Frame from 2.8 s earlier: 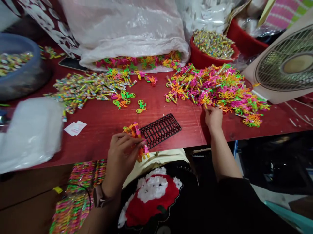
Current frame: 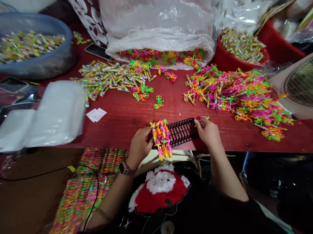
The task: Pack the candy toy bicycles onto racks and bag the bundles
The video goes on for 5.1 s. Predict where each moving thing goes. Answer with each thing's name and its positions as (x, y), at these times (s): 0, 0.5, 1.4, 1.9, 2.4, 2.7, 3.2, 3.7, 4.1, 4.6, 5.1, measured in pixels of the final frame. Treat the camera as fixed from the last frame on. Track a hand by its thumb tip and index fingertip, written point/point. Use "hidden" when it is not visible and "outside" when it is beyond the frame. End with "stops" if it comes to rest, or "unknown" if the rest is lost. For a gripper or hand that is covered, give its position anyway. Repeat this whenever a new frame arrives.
orange and yellow toy bicycle: (203, 120) (194, 134) (186, 131) (186, 130) (184, 131) (183, 130) (181, 130) (181, 131) (187, 137) (187, 132) (174, 142)
left hand: (153, 137)/(155, 132) (147, 131)/(147, 124) (170, 124)/(162, 129) (159, 124)/(162, 129) (160, 132)/(161, 132) (161, 141)/(163, 139) (158, 140)/(158, 140) (149, 153)/(158, 136) (160, 141)/(167, 144) (156, 157)/(159, 138) (154, 136)/(151, 121)
right hand: (197, 121)/(197, 123) (188, 137)/(193, 133) (179, 137)/(179, 133) (180, 136)/(179, 132) (178, 136)/(178, 132) (177, 136)/(177, 132) (176, 136)/(176, 133) (175, 137)/(180, 136) (176, 138)/(181, 137) (179, 135)/(178, 131) (168, 148)/(169, 147)

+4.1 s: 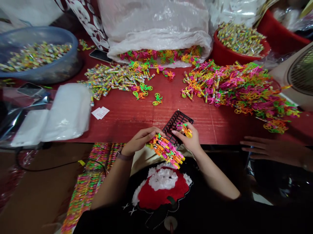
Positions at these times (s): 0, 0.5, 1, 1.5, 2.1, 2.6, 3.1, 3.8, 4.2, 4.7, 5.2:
black plastic rack: (173, 131) (173, 131) (172, 125) (173, 124) (173, 125) (172, 125) (172, 125) (170, 124) (172, 126) (177, 126) (177, 122)
orange and yellow toy bicycle: (185, 130) (185, 125) (172, 135) (170, 138) (167, 140) (166, 139) (166, 141) (165, 139) (163, 139) (166, 137) hidden
pink toy bicycle: hidden hidden hidden hidden hidden hidden hidden hidden hidden (202, 120) (165, 117)
left hand: (157, 132)/(165, 136) (155, 149)/(158, 131) (154, 131)/(150, 116) (162, 133)/(165, 121) (169, 131)/(164, 133) (166, 130)/(163, 132) (165, 132)/(162, 133) (163, 130)/(161, 131) (163, 130)/(160, 133) (166, 124)/(167, 114) (162, 120)/(163, 104)
right hand: (173, 131)/(179, 130) (177, 128)/(176, 125) (166, 140)/(167, 139) (169, 140)/(165, 140) (169, 140)/(165, 141) (169, 140)/(163, 140) (165, 138)/(162, 142) (178, 123)/(176, 121) (210, 104)/(211, 102) (201, 122)/(202, 121) (164, 120)/(160, 120)

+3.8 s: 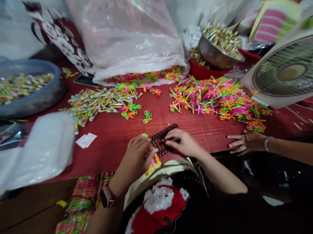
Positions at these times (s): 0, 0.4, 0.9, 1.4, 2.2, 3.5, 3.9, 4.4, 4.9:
black plastic rack: (160, 142) (163, 144) (167, 143) (167, 138) (168, 138) (167, 140) (167, 141) (166, 141) (165, 138)
pink toy bicycle: hidden hidden (191, 132) (156, 134) (151, 135) (150, 136) (150, 136) (154, 138) hidden
pink toy bicycle: hidden hidden (193, 125) (193, 126) (193, 126) (193, 126) (193, 126) (193, 128) (186, 137)
left hand: (154, 149)/(152, 151) (154, 150)/(151, 153) (157, 143)/(156, 133) (152, 139)/(151, 123) (152, 138)/(149, 119) (152, 140)/(149, 122) (153, 138)/(150, 125) (156, 136)/(152, 126) (157, 137)/(157, 138)
right hand: (169, 138)/(167, 137) (196, 114)/(197, 113) (190, 134)/(191, 132) (154, 138)/(150, 138) (153, 139)/(151, 140) (153, 138)/(149, 140) (156, 138)/(151, 138) (192, 134)/(194, 135) (180, 137)/(183, 135)

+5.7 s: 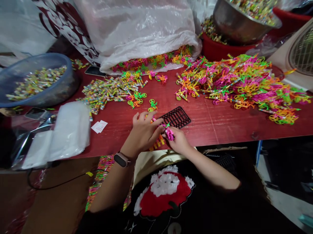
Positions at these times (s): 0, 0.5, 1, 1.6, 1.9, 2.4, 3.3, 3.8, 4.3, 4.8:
black plastic rack: (168, 124) (167, 123) (166, 123) (161, 131) (162, 128) (160, 127) (161, 127) (163, 124) stops
pink toy bicycle: (169, 133) (164, 133) (163, 135) (154, 146) (154, 144) (152, 142) hidden hidden hidden hidden
pink and yellow toy bicycle: hidden hidden hidden (178, 107) (160, 121) (155, 124) (153, 123) hidden hidden hidden
orange toy bicycle: hidden hidden hidden hidden hidden hidden (196, 107) (169, 130) (166, 132) (162, 136)
left hand: (163, 126)/(163, 123) (160, 121)/(165, 111) (165, 129)/(165, 119) (156, 134)/(158, 132) (154, 129)/(153, 115) (153, 128)/(151, 112) (155, 124)/(155, 117) (156, 127)/(159, 122) (155, 126)/(159, 121) (158, 128)/(159, 121)
right hand: (164, 135)/(162, 134) (166, 135)/(162, 137) (166, 135)/(162, 137) (177, 110)/(180, 111) (155, 126)/(154, 125) (158, 127)/(153, 128) (199, 110)/(199, 111) (163, 134)/(162, 133) (165, 135)/(161, 136) (165, 134)/(160, 135)

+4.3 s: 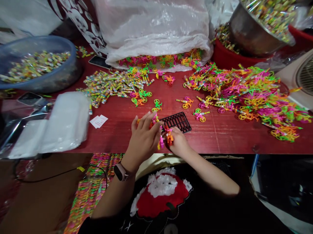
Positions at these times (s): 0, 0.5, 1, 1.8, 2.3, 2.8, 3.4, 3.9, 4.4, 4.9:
black plastic rack: (166, 127) (166, 128) (166, 133) (165, 135) (162, 137) stops
green and pink toy bicycle: (200, 115) (200, 115) (198, 122) (166, 124) (169, 121) (173, 113) (167, 126) (163, 126) stops
left hand: (160, 130)/(164, 124) (163, 133)/(164, 125) (164, 138)/(162, 138) (164, 141)/(162, 137) (160, 153)/(164, 142) (162, 143)/(162, 140) (162, 139)/(161, 140) (159, 147)/(160, 137) (154, 153)/(161, 148) (155, 153)/(161, 149)
right hand: (167, 139)/(163, 139) (167, 138)/(162, 139) (205, 123)/(202, 120) (168, 129)/(161, 128) (163, 126)/(164, 125) (169, 120)/(169, 118) (164, 128)/(160, 130) stops

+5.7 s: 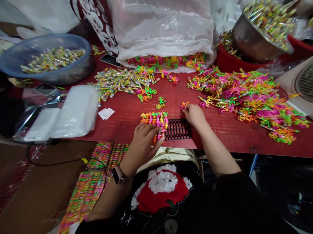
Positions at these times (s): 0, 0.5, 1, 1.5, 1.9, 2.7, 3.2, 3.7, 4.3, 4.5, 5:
black plastic rack: (166, 129) (167, 129) (167, 127) (166, 125) (167, 124) (168, 128) (169, 134) (169, 135) (169, 133) stops
orange and pink toy bicycle: (184, 106) (188, 124) (170, 137) (171, 137) (169, 137) (168, 138) hidden hidden hidden hidden hidden
yellow and magenta toy bicycle: (206, 101) (206, 101) (206, 101) (206, 101) (206, 101) (206, 100) (194, 115) (195, 116) (193, 115) (195, 118) (176, 124)
left hand: (162, 138)/(163, 131) (166, 130)/(162, 132) (163, 128)/(163, 129) (160, 127)/(162, 124) (166, 131)/(166, 126) (169, 132)/(167, 131) (167, 139)/(166, 139) (167, 141)/(168, 142) (168, 138)/(167, 138) (169, 139)/(170, 133) (172, 147)/(171, 135)
right hand: (184, 109)/(185, 111) (183, 130)/(185, 121) (169, 137)/(166, 137) (169, 137)/(166, 138) (169, 138)/(164, 136) (198, 103)/(202, 98) (195, 123)/(193, 122) (168, 129)/(165, 130) (191, 119)/(194, 120) (194, 121)/(197, 123) (171, 127)/(167, 125)

